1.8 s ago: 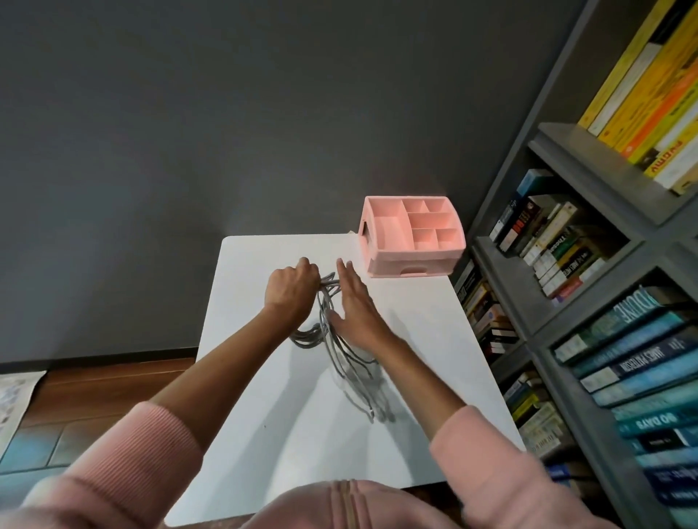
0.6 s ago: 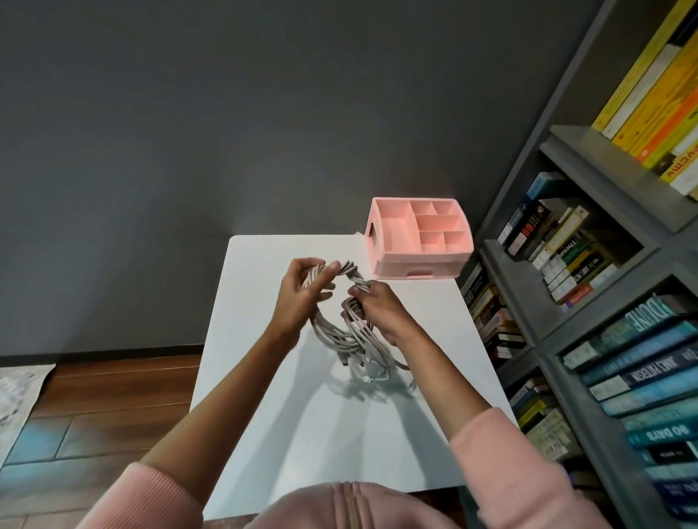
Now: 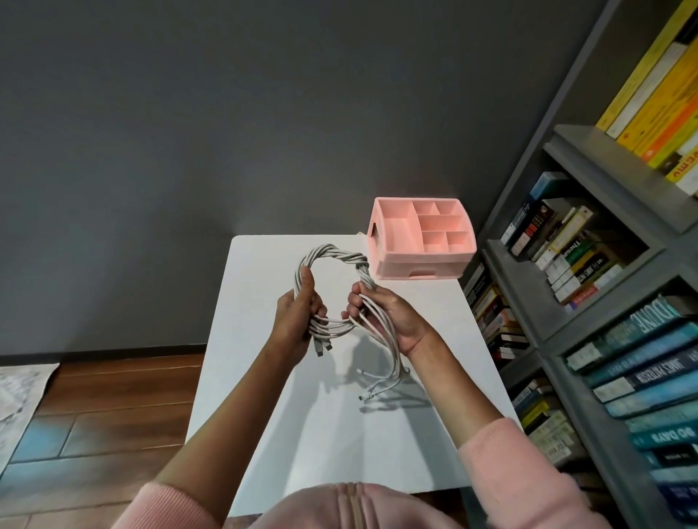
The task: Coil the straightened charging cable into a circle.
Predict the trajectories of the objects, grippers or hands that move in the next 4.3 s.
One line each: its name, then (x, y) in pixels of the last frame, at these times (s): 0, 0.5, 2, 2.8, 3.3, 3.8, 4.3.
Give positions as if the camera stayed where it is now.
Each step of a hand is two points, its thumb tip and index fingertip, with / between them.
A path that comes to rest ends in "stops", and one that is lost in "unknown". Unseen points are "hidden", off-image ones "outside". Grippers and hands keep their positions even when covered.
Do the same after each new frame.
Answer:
bundle of gray charging cables: (336, 305) (345, 295) (314, 288) (315, 292) (325, 303) (325, 317) (324, 329)
left hand: (309, 266)/(307, 304) (323, 244)/(318, 280) (275, 236)/(287, 271) (300, 268)/(278, 243) (326, 254)/(303, 266) (309, 254)/(306, 270) (347, 271)/(323, 288)
right hand: (354, 290)/(354, 292) (350, 279)/(371, 302) (321, 310)/(321, 314) (329, 296)/(310, 299) (338, 299)/(324, 304) (339, 302)/(329, 305) (345, 296)/(332, 304)

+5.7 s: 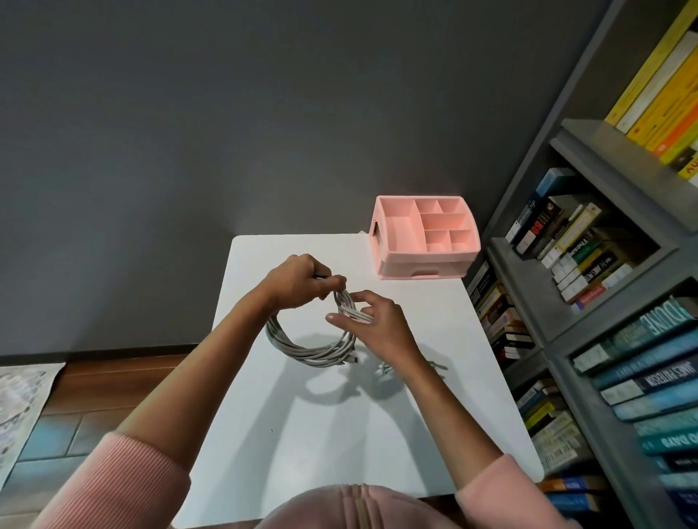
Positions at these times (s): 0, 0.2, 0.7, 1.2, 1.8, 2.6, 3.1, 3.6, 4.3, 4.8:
bundle of gray charging cables: (321, 332) (319, 333) (319, 337) (323, 336) (317, 332) (318, 326) (313, 332) (308, 334) (331, 315) (320, 314)
left hand: (344, 278)/(321, 298) (338, 278)/(319, 299) (345, 271)/(340, 286) (341, 304)/(346, 293) (337, 292)/(315, 307) (339, 281)/(321, 296) (349, 298)/(317, 305) (331, 243)/(316, 300) (303, 260)/(305, 279) (320, 256)/(309, 270)
right hand: (330, 310)/(341, 301) (334, 308)/(335, 311) (342, 314)/(334, 313) (343, 311)/(338, 317) (329, 318)/(343, 309) (331, 312)/(347, 276) (335, 307)/(329, 286) (326, 304)/(321, 290) (350, 290)/(354, 271) (340, 283)/(335, 288)

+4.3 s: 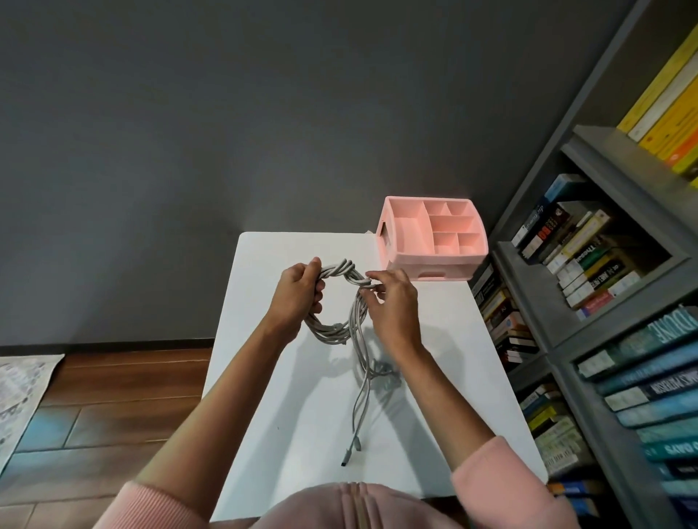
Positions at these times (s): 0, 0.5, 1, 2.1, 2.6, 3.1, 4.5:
bundle of gray charging cables: (342, 314) (332, 312) (340, 293) (336, 286) (329, 284) (329, 285) (333, 305)
left hand: (317, 259)/(319, 277) (335, 255)/(324, 269) (340, 281)/(332, 286) (302, 255)/(317, 276) (300, 259)/(318, 277) (301, 257)/(315, 276) (329, 248)/(317, 272)
right hand: (362, 290)/(366, 271) (352, 283)/(346, 288) (369, 267)/(359, 270) (337, 301)/(347, 282) (338, 293)/(341, 279) (328, 297)/(333, 313) (350, 295)/(368, 316)

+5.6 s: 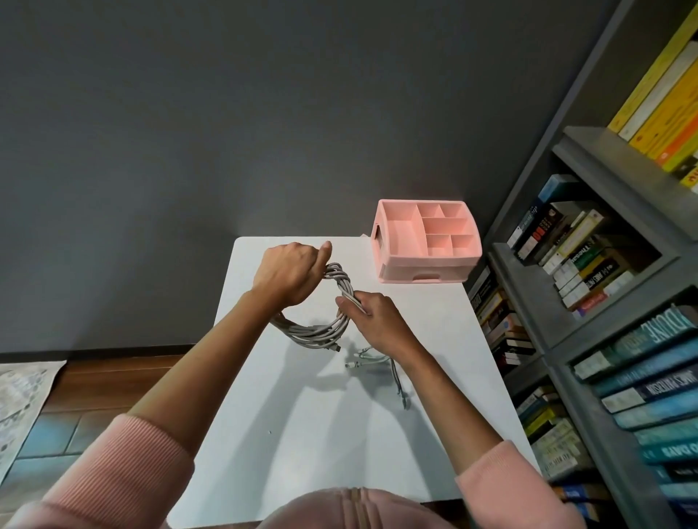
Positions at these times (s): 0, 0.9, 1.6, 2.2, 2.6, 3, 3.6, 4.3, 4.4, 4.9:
bundle of gray charging cables: (325, 312) (310, 322) (325, 288) (323, 269) (318, 281) (315, 276) (289, 289) (280, 285) (282, 287) (300, 296)
left hand: (327, 240)/(302, 271) (334, 267)/(315, 277) (314, 255)/(274, 231) (313, 261)/(309, 286) (319, 276)/(267, 267) (341, 265)/(329, 279) (320, 280)/(320, 284) (316, 279)/(316, 279) (320, 281)/(321, 278) (334, 318)/(333, 288)
right hand: (339, 297)/(345, 319) (327, 295)/(348, 298) (361, 275)/(359, 290) (360, 267)/(365, 285) (353, 277)/(357, 293) (348, 276)/(344, 292) (369, 311)/(386, 323) (389, 331)/(419, 339) (396, 324)/(422, 337) (412, 312)/(426, 326)

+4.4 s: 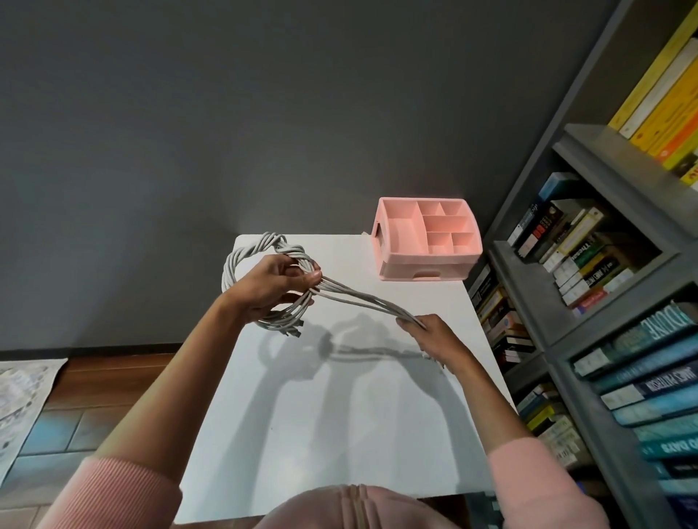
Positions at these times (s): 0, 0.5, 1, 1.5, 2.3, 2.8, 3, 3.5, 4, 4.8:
bundle of gray charging cables: (284, 284) (301, 292) (290, 288) (298, 298) (312, 301) (317, 309) (318, 308) (312, 300) (315, 300) (277, 294)
left hand: (321, 278)/(322, 274) (335, 313)/(334, 285) (326, 296)/(322, 278) (337, 295)/(322, 277) (344, 290)/(334, 278) (350, 296)/(348, 296) (344, 296)/(338, 304) (351, 288)/(340, 275) (362, 300)/(347, 286) (328, 289)/(311, 290)
right hand: (397, 321)/(422, 333) (412, 309)/(427, 323) (404, 317)/(409, 338) (381, 303)/(381, 315) (341, 286)/(331, 283) (334, 308)/(324, 295) (325, 303)/(316, 292) (334, 304)/(327, 302) (344, 308)/(331, 309) (343, 313)/(343, 327)

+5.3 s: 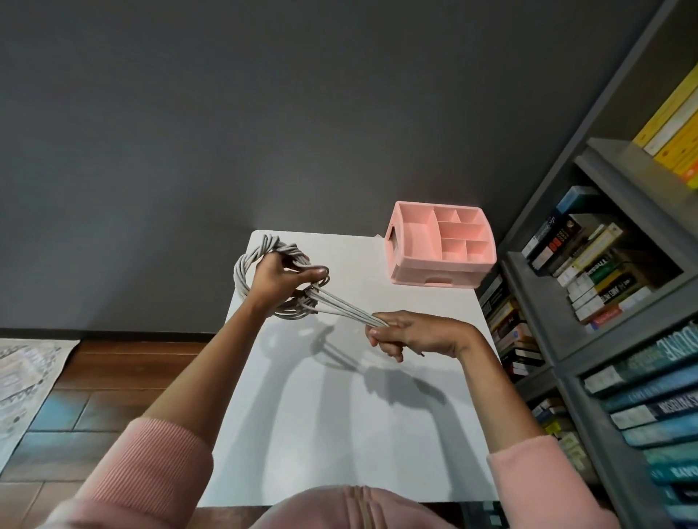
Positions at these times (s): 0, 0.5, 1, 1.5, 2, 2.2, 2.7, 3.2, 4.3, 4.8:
bundle of gray charging cables: (286, 279) (303, 286) (317, 289) (329, 292) (345, 276) (347, 272) (352, 270) (352, 264) (356, 275) (350, 280)
left hand: (327, 276)/(309, 272) (350, 292)/(334, 280) (358, 306)/(341, 289) (359, 309)/(340, 283) (333, 265)/(330, 263) (324, 253)/(336, 279) (339, 283)/(346, 282) (331, 270)/(334, 260) (367, 296)/(370, 302) (360, 305)/(358, 312)
right hand: (369, 329)/(376, 343) (366, 303)/(361, 281) (336, 285)/(338, 281) (350, 281)/(354, 293) (369, 265)/(366, 272) (371, 260)/(367, 266) (377, 256)/(371, 262) (379, 252)/(373, 254) (380, 258)/(374, 259) (374, 266)/(372, 291)

